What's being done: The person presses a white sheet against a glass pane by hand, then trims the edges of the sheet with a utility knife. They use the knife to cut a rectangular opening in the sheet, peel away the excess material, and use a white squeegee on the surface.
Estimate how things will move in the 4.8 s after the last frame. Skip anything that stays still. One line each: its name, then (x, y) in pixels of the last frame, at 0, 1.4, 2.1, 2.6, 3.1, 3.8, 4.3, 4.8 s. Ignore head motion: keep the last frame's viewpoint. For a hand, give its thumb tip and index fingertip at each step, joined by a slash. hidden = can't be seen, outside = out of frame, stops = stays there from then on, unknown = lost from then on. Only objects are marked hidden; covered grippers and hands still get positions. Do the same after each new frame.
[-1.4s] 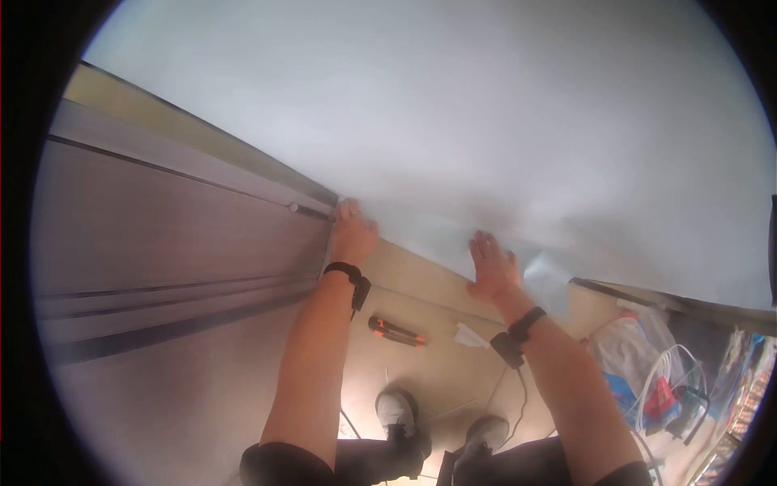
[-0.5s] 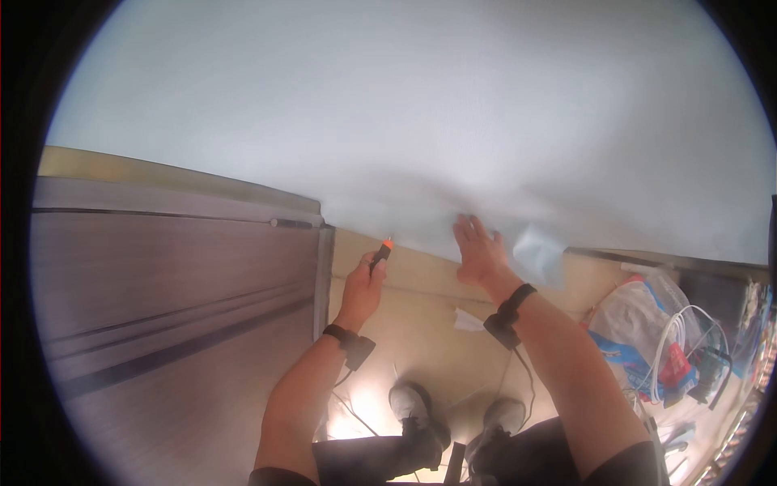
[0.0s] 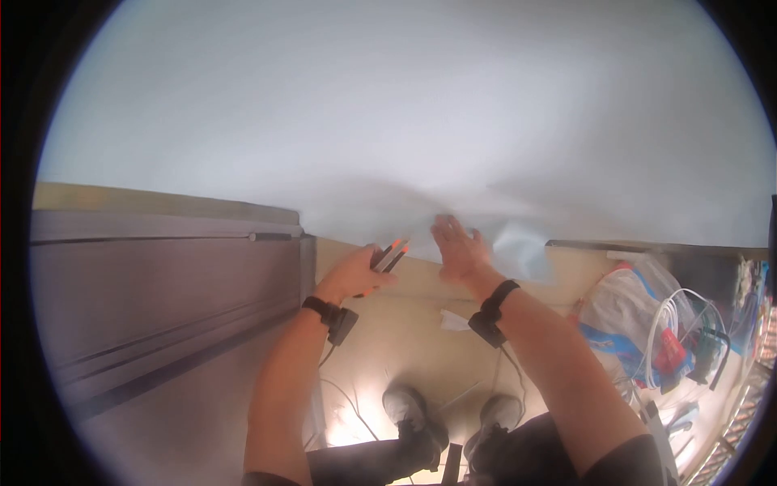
black and orange utility knife: (384, 262) (409, 254) (407, 254) (407, 255) (408, 255) (408, 254) (409, 254) (414, 250)
large white film sheet: (407, 122) (471, 119) (464, 97) (465, 105) (469, 106) (453, 89) (447, 96) (450, 100)
left hand: (387, 278)/(381, 260) (396, 250)/(406, 228) (398, 252)/(406, 226) (391, 252)/(397, 246) (399, 254)/(406, 225) (392, 252)/(396, 248) (399, 252)/(408, 226) (404, 253)/(409, 222)
right hand: (450, 267)/(435, 227) (512, 273)/(515, 242) (535, 269)/(537, 264) (526, 270)/(527, 253) (515, 254)/(537, 231) (520, 273)/(536, 239) (501, 268)/(510, 235) (522, 275)/(540, 241)

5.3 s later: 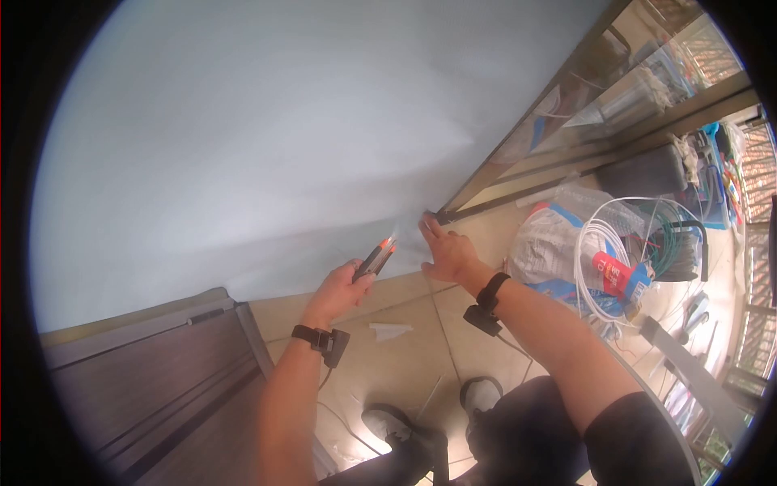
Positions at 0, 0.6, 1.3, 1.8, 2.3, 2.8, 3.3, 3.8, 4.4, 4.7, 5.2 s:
black and orange utility knife: (373, 262) (384, 268) (395, 232) (400, 228) (398, 227) (396, 227) (364, 239) (314, 259) (258, 288) (242, 300) (285, 325)
large white film sheet: (279, 146) (283, 143) (322, 157) (328, 163) (327, 169) (325, 168) (317, 173) (312, 172) (300, 171) (288, 174) (245, 184)
narrow strip of white film: hidden hidden hidden hidden hidden hidden hidden hidden (345, 261) (333, 265) (313, 274)
left hand: (373, 277)/(369, 277) (386, 291)/(374, 266) (390, 241)/(389, 226) (394, 237)/(394, 224) (394, 236)/(394, 224) (391, 238)/(389, 225) (358, 251)/(358, 235) (311, 268)/(312, 252) (256, 298)/(253, 283) (244, 305)/(243, 288) (276, 324)/(284, 316)
right hand: (430, 266)/(425, 224) (431, 263)/(424, 222) (430, 264)/(424, 223) (428, 266)/(425, 223) (427, 266)/(424, 222) (428, 265)/(425, 222) (427, 265)/(424, 222) (427, 265)/(424, 222) (423, 265)/(420, 222) (423, 263)/(420, 222) (370, 293)/(381, 266)

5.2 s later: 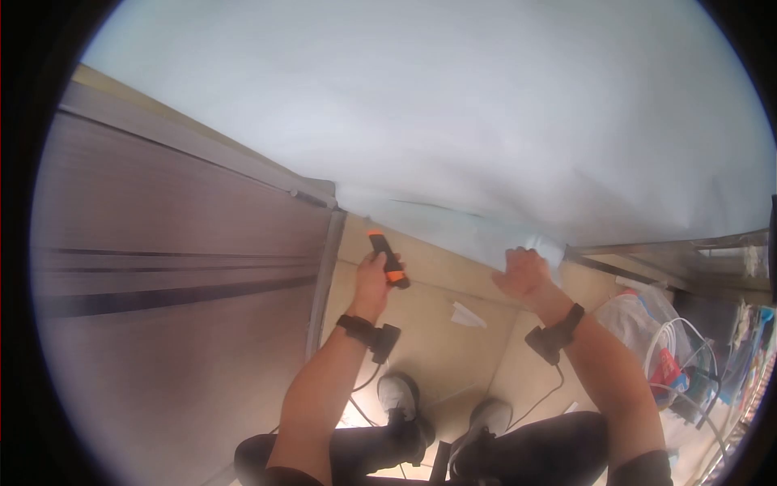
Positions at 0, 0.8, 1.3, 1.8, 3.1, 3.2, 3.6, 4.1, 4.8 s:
black and orange utility knife: (387, 258) (378, 208) (353, 198) (353, 197) (395, 216) (381, 212) (372, 208) (387, 256) (492, 272)
large white film sheet: (437, 115) (442, 109) (434, 120) (434, 125) (432, 122) (427, 123) (431, 117) (516, 113) (516, 113)
narrow strip of white film: (447, 231) (461, 221) (437, 211) (436, 214) (417, 233) (442, 246) (426, 250) (456, 304) (451, 271)
left hand: (381, 252)/(391, 250) (346, 228)/(340, 197) (341, 225)/(344, 198) (338, 223)/(338, 198) (380, 214)/(373, 220) (386, 213)/(388, 228) (386, 236)/(390, 245) (397, 320)/(397, 327) (486, 287)/(484, 272)
right hand: (494, 278)/(509, 262) (383, 221)/(395, 214) (353, 204)/(365, 197) (355, 201)/(367, 198) (409, 226)/(407, 208) (395, 223)/(391, 203) (384, 221)/(383, 200) (409, 263)/(409, 257) (517, 315)/(521, 284)

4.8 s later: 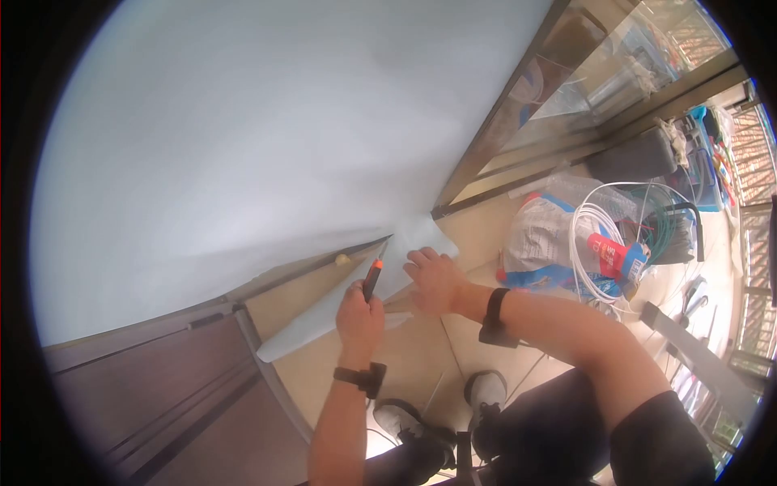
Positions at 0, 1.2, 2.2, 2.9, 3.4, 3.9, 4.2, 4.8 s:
black and orange utility knife: (370, 282) (388, 238) (396, 243) (388, 246) (375, 273) (384, 273) (398, 266) (405, 263)
large white film sheet: (261, 146) (271, 158) (273, 162) (276, 171) (276, 180) (270, 173) (271, 171) (277, 166)
narrow strip of white film: (344, 300) (390, 302) (388, 301) (386, 315) (381, 325) (383, 325) (387, 318) (393, 316)
left hand: (372, 299)/(365, 286) (371, 249)/(377, 231) (391, 252)/(388, 239) (383, 256)/(378, 244) (372, 283)/(367, 268) (378, 282)/(374, 268) (392, 275)/(389, 268) (396, 271)/(392, 264)
right hand: (421, 301)/(408, 272) (428, 232)/(439, 222) (420, 245)/(422, 246) (436, 257)/(427, 246) (433, 256)/(432, 248) (437, 262)/(432, 244) stops

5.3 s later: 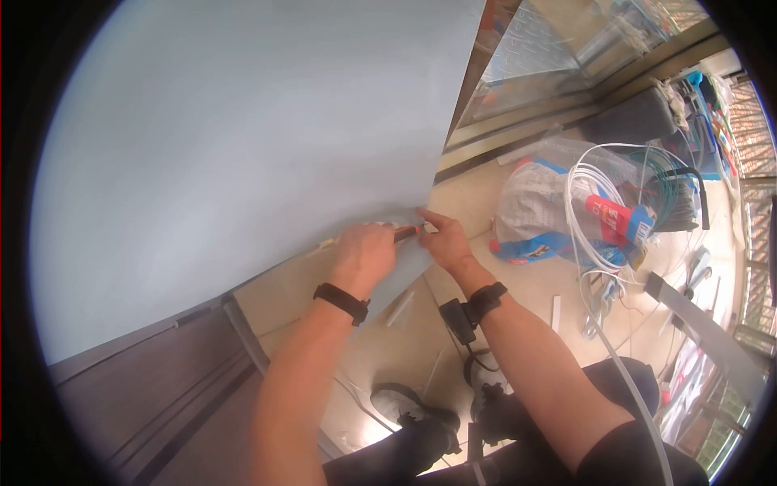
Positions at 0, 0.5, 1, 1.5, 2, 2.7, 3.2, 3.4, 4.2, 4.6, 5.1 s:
black and orange utility knife: (399, 234) (334, 291) (310, 332) (325, 314) (362, 312) (363, 325) (363, 325) (363, 325) (363, 325) (363, 325) hidden
narrow strip of white film: (386, 293) (401, 312) (381, 332) (530, 344) (578, 339) (646, 326) stops
left hand: (387, 243)/(384, 237) (330, 301)/(322, 298) (306, 344)/(299, 341) (318, 329)/(311, 320) (363, 322)/(360, 310) unknown
right hand: (424, 238)/(419, 209) (479, 241)/(467, 232) (434, 301)/(415, 277) (605, 306)/(603, 298) (526, 310)/(518, 288) (493, 334)/(511, 270) (492, 323)/(524, 259) (410, 340)/(407, 295) (450, 272)/(460, 205) (471, 284)/(468, 245) unknown

